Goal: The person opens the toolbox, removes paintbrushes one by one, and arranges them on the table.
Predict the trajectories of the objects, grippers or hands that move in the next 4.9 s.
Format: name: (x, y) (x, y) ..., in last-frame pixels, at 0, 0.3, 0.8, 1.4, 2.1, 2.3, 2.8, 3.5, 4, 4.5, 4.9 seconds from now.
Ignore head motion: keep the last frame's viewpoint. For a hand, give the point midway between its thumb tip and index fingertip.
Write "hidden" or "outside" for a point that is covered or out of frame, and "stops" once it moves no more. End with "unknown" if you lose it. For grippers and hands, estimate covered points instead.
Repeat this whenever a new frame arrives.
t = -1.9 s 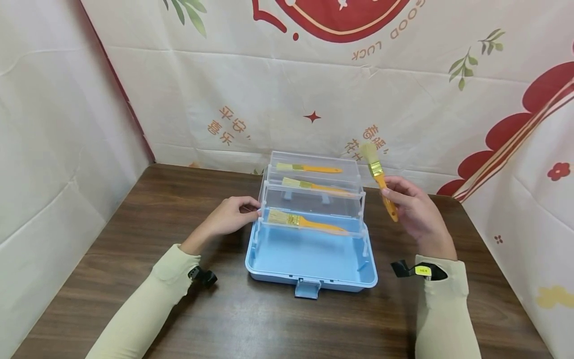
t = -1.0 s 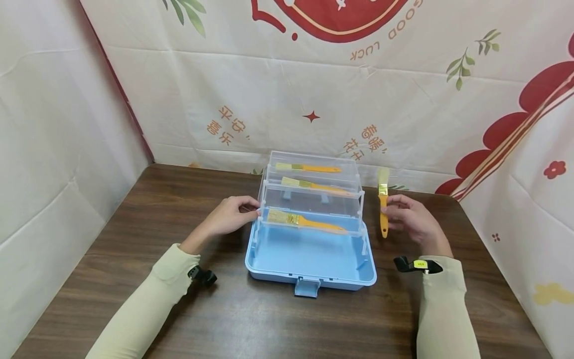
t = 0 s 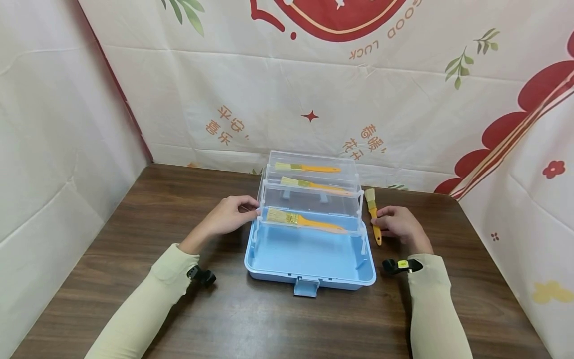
right hand: (384, 220) (384, 220) (386, 221) (386, 221) (391, 208) (387, 201) (364, 198) (325, 212) (320, 217) stops

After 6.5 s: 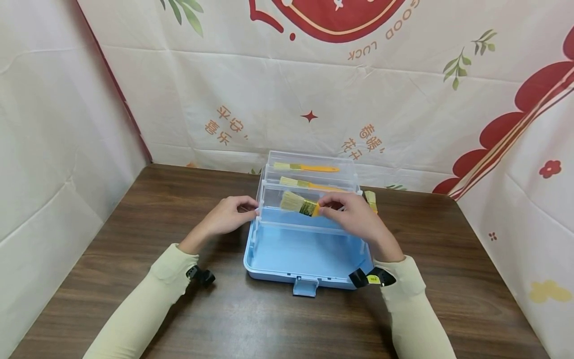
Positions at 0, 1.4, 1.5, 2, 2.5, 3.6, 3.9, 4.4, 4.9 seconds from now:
wide orange-handled paintbrush: (319, 210) (363, 196) (368, 197) (374, 196) (385, 198) (395, 212) (398, 215) stops
right hand: (328, 210) (371, 192) (375, 191) (385, 191) (393, 192) (406, 206) (409, 208) (410, 212) (410, 213)

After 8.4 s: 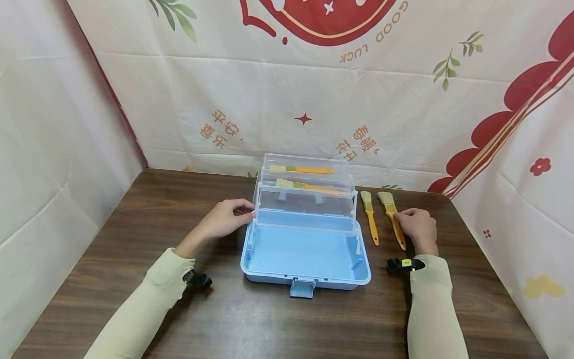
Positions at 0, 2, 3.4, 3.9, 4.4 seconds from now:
left hand: (265, 213) (264, 213) (262, 204) (273, 178) (307, 174)
right hand: (408, 217) (366, 219) stops

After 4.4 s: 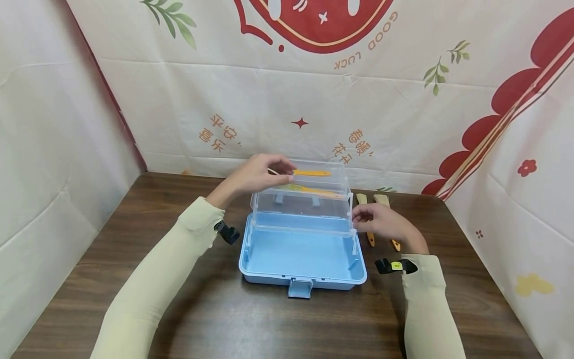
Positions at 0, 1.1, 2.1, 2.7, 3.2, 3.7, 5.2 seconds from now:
narrow orange-handled paintbrush: (308, 190) (309, 190) (307, 187) (304, 173) (294, 159) (276, 159) (222, 188)
left hand: (303, 176) (315, 187) (316, 187) (313, 174) (304, 163) (287, 150) (227, 182)

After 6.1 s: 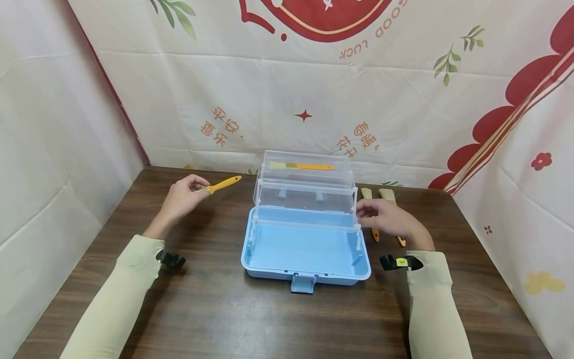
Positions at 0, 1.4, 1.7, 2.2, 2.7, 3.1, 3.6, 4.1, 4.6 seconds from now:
narrow orange-handled paintbrush: (211, 189) (221, 196) (227, 202) (231, 211) stops
left hand: (218, 189) (226, 182) (235, 187) (243, 195) (242, 195) stops

